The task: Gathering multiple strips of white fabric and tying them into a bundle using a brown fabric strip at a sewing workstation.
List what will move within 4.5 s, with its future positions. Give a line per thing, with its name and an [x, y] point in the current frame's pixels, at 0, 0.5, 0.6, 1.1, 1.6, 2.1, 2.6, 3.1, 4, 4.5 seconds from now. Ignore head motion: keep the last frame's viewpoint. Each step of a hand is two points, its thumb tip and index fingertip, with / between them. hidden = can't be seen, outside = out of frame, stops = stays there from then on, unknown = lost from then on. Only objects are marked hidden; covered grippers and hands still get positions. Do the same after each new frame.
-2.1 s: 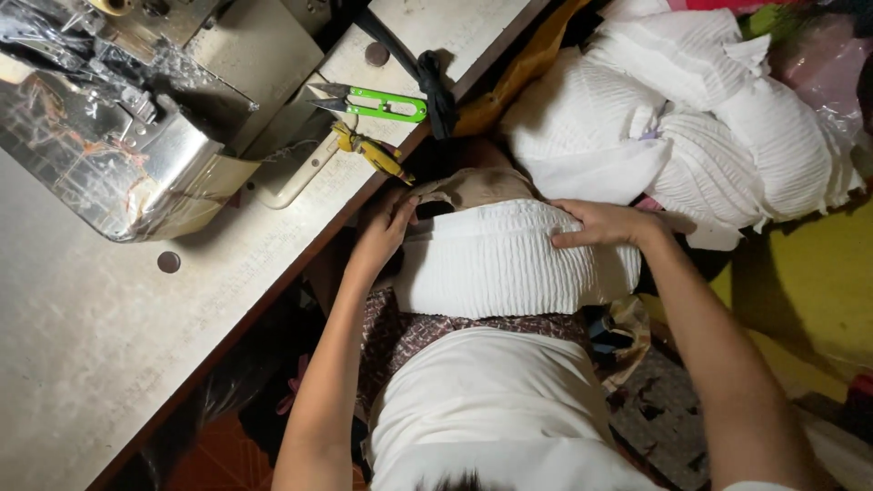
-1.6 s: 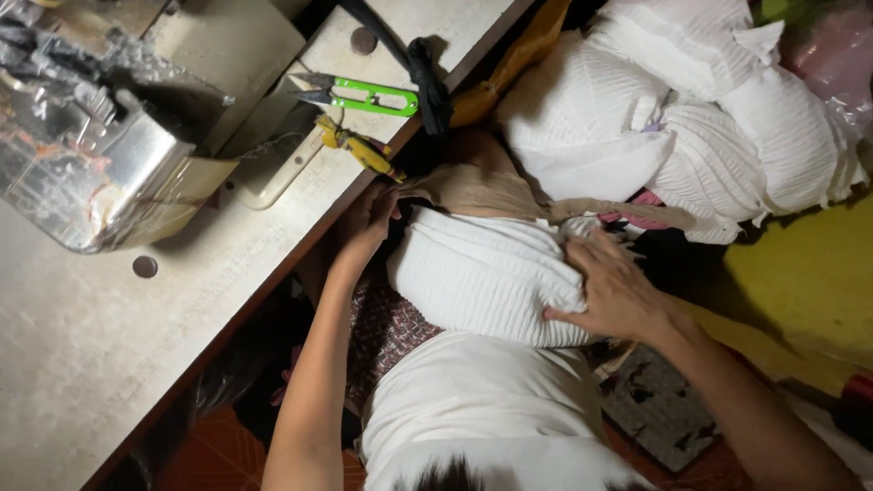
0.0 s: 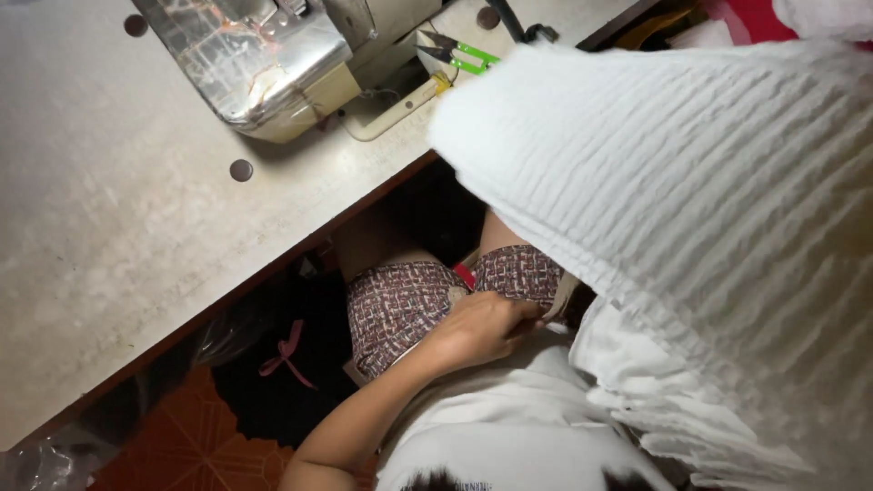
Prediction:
brown fabric strip: [559, 296] [590, 223] [596, 229] [594, 220] [600, 212] [583, 270] [592, 272] [577, 273] [603, 242] [543, 279]
stack of white ribbed fabric strips: [682, 218] [571, 269] [569, 268] [651, 225] stops
left hand: [531, 330]/[534, 329] [491, 341]/[485, 342] [505, 353]/[513, 334] [539, 301]/[542, 312] [587, 273]/[585, 277] [620, 236]/[590, 238] [607, 239]/[583, 246] [607, 234]/[580, 241] [596, 236]/[569, 237] [493, 176]/[508, 160]
right hand: [781, 265]/[753, 242] [594, 315]/[599, 294] [583, 304]/[577, 279] [597, 233]/[582, 205] [592, 213]/[604, 237] [582, 289]/[573, 293] [614, 260]/[634, 235] [566, 293]/[569, 267] [672, 250]/[672, 230] [622, 433]/[594, 429]

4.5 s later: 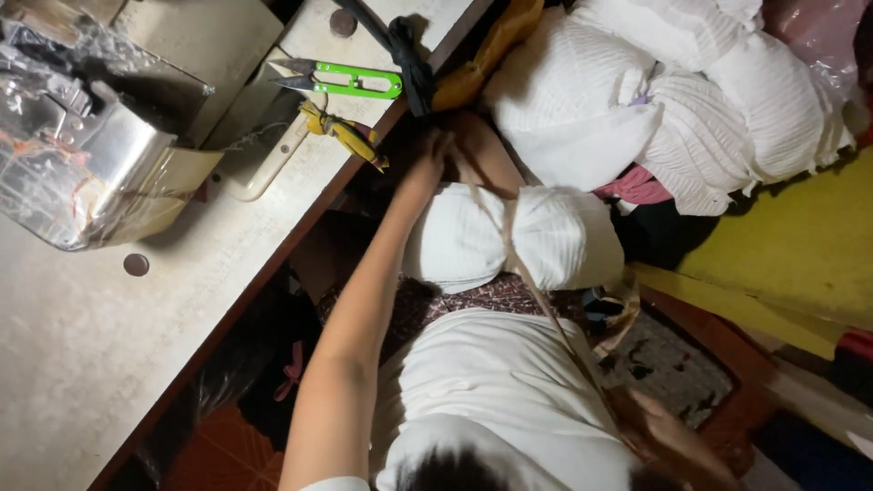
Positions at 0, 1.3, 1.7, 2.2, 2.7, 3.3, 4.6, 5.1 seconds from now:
brown fabric strip: [510, 252] [498, 221] [496, 213] [508, 222] hidden hidden [494, 202] [494, 202]
knotted white fabric bundle: [723, 55] [723, 55] [692, 7] [608, 103] [478, 255] [492, 221] [492, 344] [542, 342]
left hand: [439, 155]/[449, 133] [475, 140]/[482, 160] [470, 139]/[479, 158] [492, 139]/[497, 154] [468, 156]/[475, 149] [537, 335]/[537, 211] [477, 440]/[475, 365] [483, 385]/[491, 386]
right hand: [614, 391]/[590, 389] [605, 295]/[612, 294] [666, 67]/[721, 21] unknown

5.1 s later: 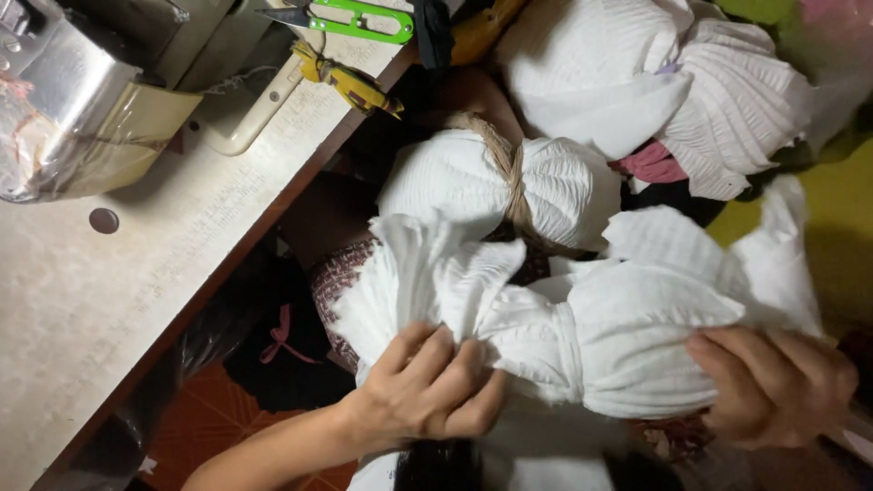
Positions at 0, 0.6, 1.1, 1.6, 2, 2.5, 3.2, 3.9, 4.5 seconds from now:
brown fabric strip: [510, 170] [510, 170] [499, 144] [521, 116] [522, 246] [554, 275] [543, 168] [539, 157] [527, 141]
knotted white fabric bundle: [566, 334] [547, 210] [529, 195] stops
left hand: [491, 372]/[501, 375] [461, 209]/[453, 160] [470, 142]/[469, 130] [522, 101]/[513, 114] [472, 61]/[485, 79] [508, 45]/[502, 67] [539, 154]/[521, 170] [562, 144]/[521, 188] [565, 183]/[561, 169]
right hand: [704, 399]/[695, 344] [643, 202]/[622, 167] [500, 220]/[496, 172] [522, 242]/[553, 240] [554, 340]/[532, 332] [580, 294]/[582, 318] [561, 103]/[541, 136] [552, 187]/[573, 157] [559, 158]/[582, 149]

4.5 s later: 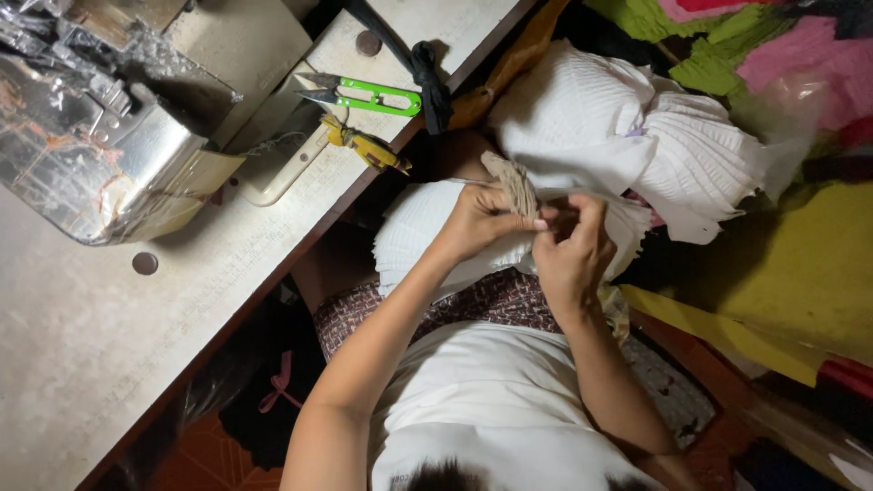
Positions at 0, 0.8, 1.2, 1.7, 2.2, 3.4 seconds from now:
brown fabric strip: [518, 194] [505, 237] [534, 260] [546, 195] [528, 201] [526, 200]
left hand: [553, 229]/[549, 217] [489, 136]/[492, 159] [558, 212]/[565, 221] [549, 235]/[535, 228] [539, 188]/[523, 208] [522, 249]/[519, 250]
right hand: [548, 208]/[567, 200] [559, 400]/[562, 408] [578, 375]/[581, 378] [619, 133]/[600, 127] [513, 224]/[529, 218] [529, 236]/[520, 238]

